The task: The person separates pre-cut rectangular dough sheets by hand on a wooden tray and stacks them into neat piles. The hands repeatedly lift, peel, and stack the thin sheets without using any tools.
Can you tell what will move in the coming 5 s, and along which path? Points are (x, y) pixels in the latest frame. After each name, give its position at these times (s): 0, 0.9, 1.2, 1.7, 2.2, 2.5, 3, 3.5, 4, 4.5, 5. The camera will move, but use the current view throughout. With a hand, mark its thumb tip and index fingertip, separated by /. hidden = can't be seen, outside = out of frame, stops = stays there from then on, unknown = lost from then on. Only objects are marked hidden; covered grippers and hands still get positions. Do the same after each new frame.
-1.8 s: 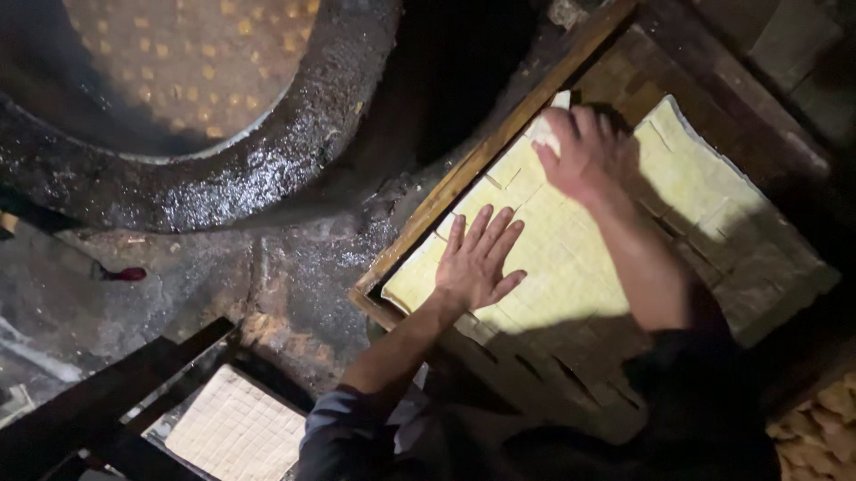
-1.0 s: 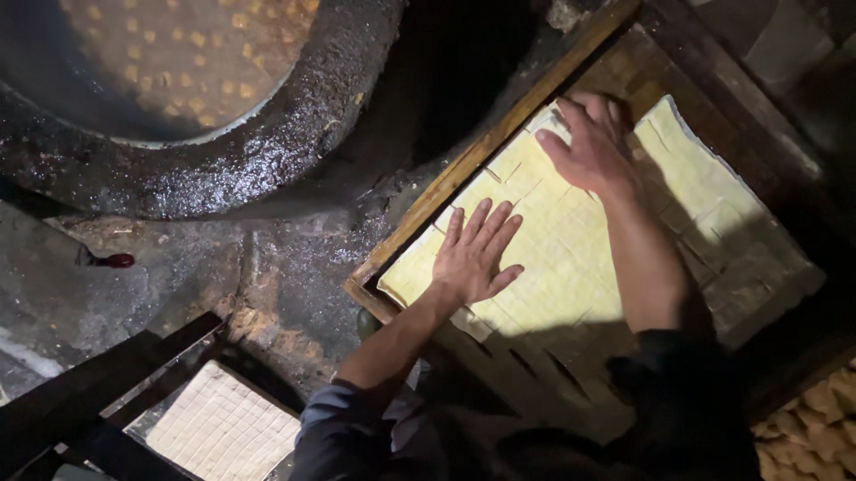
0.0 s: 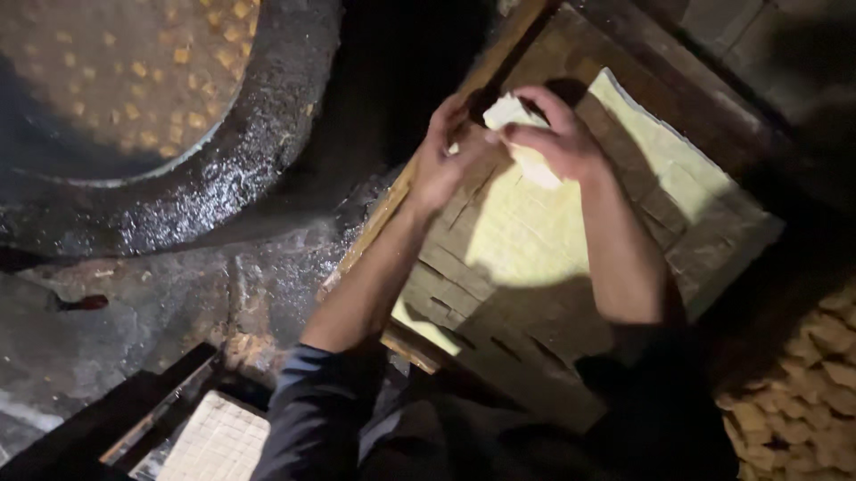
bunch of white tofu-like pieces: (524, 138) (512, 151) (563, 160) (572, 102) (572, 68) stops
bunch of white tofu-like pieces: hidden hidden hidden hidden hidden hidden hidden (514, 141) (476, 168) (483, 172) (444, 203)
left hand: (489, 142)/(454, 95) (483, 141)/(520, 120) (552, 145)/(552, 127) (522, 216)/(498, 174) (537, 135)/(526, 115) (547, 97)/(550, 70) (517, 206)/(516, 152) (526, 254)/(511, 199) (494, 266)/(466, 215) (491, 272)/(461, 221) (455, 297)/(422, 253)
right hand: (503, 132)/(505, 97) (495, 174)/(541, 106) (552, 165)/(555, 132) (552, 131)/(577, 85) (546, 121)/(592, 33) (560, 124)/(597, 49) (531, 128)/(552, 83) (503, 143)/(514, 125) (471, 177)/(475, 148) (473, 176)/(473, 150) (442, 225)/(444, 193)

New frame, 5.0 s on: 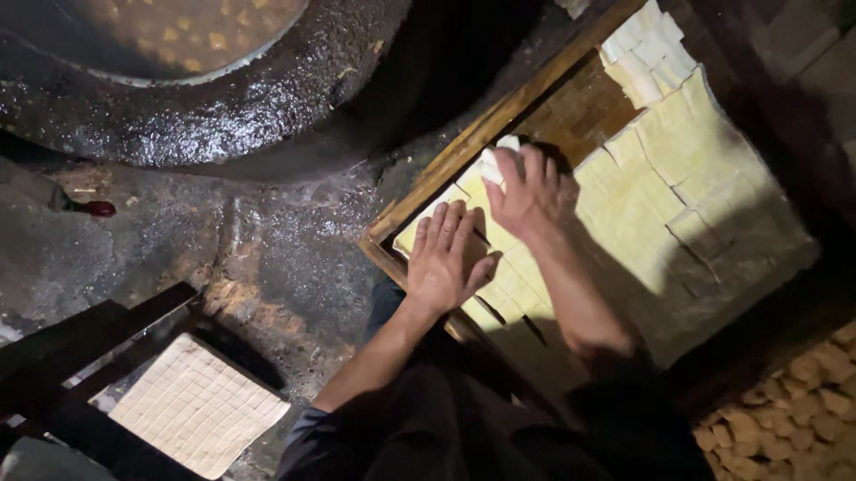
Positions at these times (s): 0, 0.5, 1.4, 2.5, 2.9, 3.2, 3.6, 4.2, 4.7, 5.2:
bunch of white tofu-like pieces: (503, 162) (509, 169) (485, 184) (607, 127) (627, 131) (623, 126) (596, 137) stops
bunch of white tofu-like pieces: hidden hidden hidden hidden hidden hidden (510, 208) (458, 228) (496, 223) (477, 234)
left hand: (491, 259)/(469, 206) (493, 256)/(473, 207) (465, 237)/(454, 212) (564, 171)/(556, 153) (566, 155)/(570, 140) (575, 156)/(583, 137) (487, 272)/(476, 223) (471, 275)/(460, 238) (460, 276)/(451, 249) (456, 271)/(445, 244)
right hand: (494, 184)/(506, 151) (509, 178)/(516, 155) (474, 204)/(487, 163) (567, 172)/(629, 101) (579, 189)/(648, 122) (566, 176)/(631, 118) (487, 223)/(503, 198) (470, 215)/(480, 192) (508, 208)/(516, 194) (480, 242)/(483, 209)

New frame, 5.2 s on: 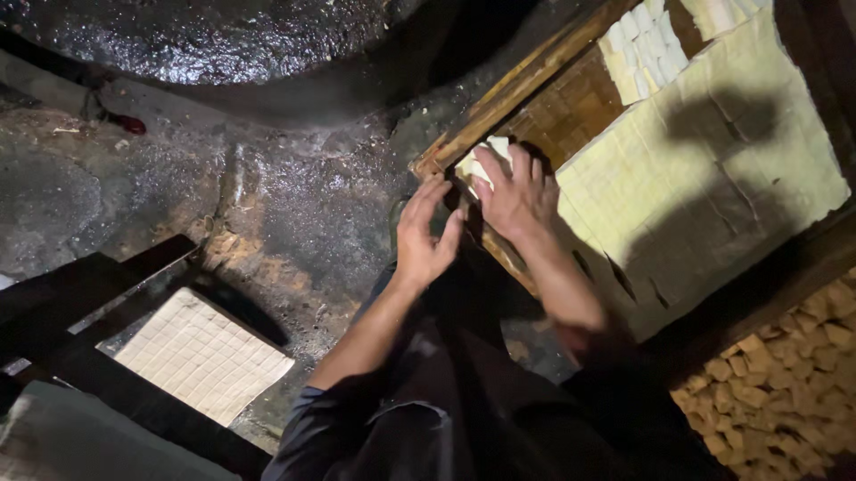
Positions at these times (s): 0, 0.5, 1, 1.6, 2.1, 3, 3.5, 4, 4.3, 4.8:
bunch of white tofu-like pieces: (487, 163) (504, 159) (492, 124) (531, 144) (523, 96) (579, 91) stops
small bunch of white tofu-like pieces: hidden hidden hidden hidden hidden (465, 180) (470, 171) (484, 178) (482, 186) (464, 158)
left hand: (456, 213)/(445, 184) (472, 146)/(473, 134) (448, 136)/(477, 118) (495, 140)/(482, 113) (496, 132)/(510, 120) (461, 200)/(446, 171) (430, 196)/(422, 176) (433, 200)/(427, 181) (435, 200)/(430, 180) (445, 130)/(475, 131)
right hand: (480, 184)/(483, 149) (501, 143)/(490, 121) (469, 182)/(546, 93) (543, 124)/(543, 105) (508, 114)/(535, 69) (455, 198)/(472, 153) (471, 171)/(482, 145) (484, 184)/(489, 162) (479, 191)/(483, 175) (464, 178)/(475, 132)

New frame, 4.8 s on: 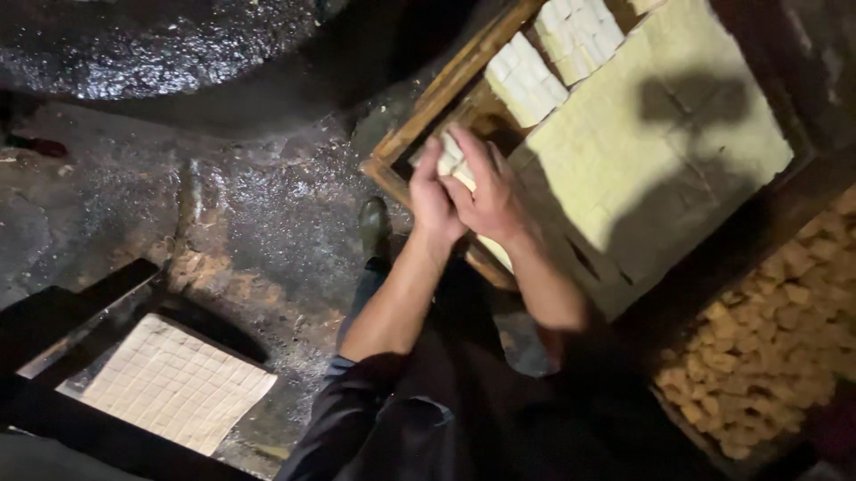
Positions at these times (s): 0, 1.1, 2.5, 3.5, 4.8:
small bunch of white tofu-like pieces: (453, 162) (467, 150) (495, 144) (502, 141) (488, 125)
left hand: (432, 135)/(462, 134) (438, 157)/(489, 157) (475, 156)/(466, 140) (473, 151)/(474, 149) (486, 148)/(469, 125)
right hand: (455, 181)/(464, 135) (454, 165)/(487, 120) (498, 172)/(525, 138) (504, 154)/(529, 131) (500, 143)/(524, 81)

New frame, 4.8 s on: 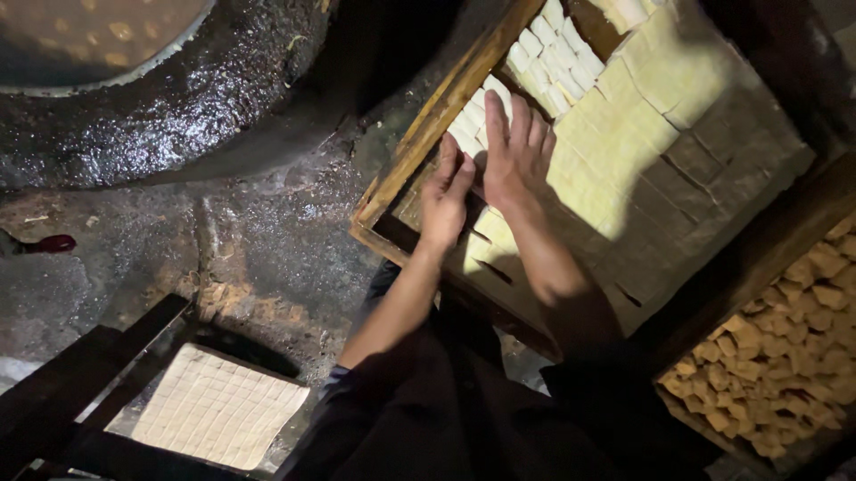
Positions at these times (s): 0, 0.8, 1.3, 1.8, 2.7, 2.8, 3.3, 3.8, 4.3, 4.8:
bunch of white tofu-like pieces: hidden hidden (663, 15) (662, 27) (625, 40) (639, 28) (595, 74) (599, 76) (569, 99) (569, 89)
left hand: (467, 163)/(450, 138) (453, 208)/(416, 178) (490, 187)/(434, 161) (475, 162)/(420, 146) (452, 157)/(401, 141) (448, 161)/(400, 145) (450, 151)/(417, 128) (434, 166)/(403, 146) (434, 165)/(414, 140) (461, 192)/(403, 163)
right hand: (483, 154)/(496, 91) (631, 42)/(661, 7) (645, 27)/outside (651, 29)/outside (611, 50)/(639, 7) (626, 37)/(647, 2) (581, 104)/(605, 54) (611, 91)/(616, 49) (555, 130)/(579, 68) (556, 113)/(562, 67)

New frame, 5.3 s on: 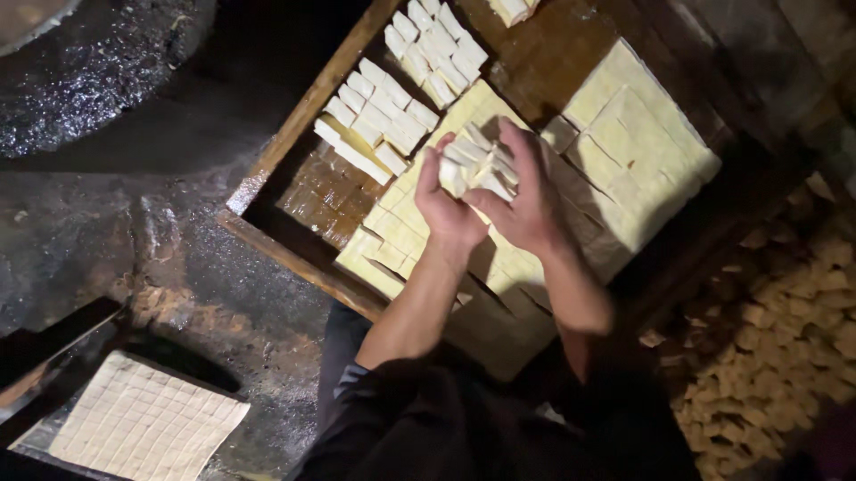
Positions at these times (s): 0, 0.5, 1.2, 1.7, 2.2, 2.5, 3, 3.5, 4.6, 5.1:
bunch of white tofu-like pieces: (476, 163) (484, 153) (463, 149) (490, 150) (555, 150) (578, 119) (614, 101) (536, 129) (554, 69) (562, 67)
left hand: (432, 148)/(454, 132) (444, 149)/(473, 127) (408, 141)/(445, 103) (447, 148)/(474, 117) (566, 178)/(557, 129) (581, 166)/(540, 94) (550, 146)/(535, 113) (493, 151)/(497, 130) (491, 295)/(480, 237) (472, 280)/(468, 253)
right hand: (475, 194)/(507, 129) (473, 181)/(522, 118) (499, 219)/(527, 174) (464, 219)/(527, 135) (567, 187)/(528, 133) (612, 124)/(576, 93) (634, 103)/(612, 63) (523, 153)/(525, 109) (534, 115)/(581, 31) (501, 222)/(515, 192)

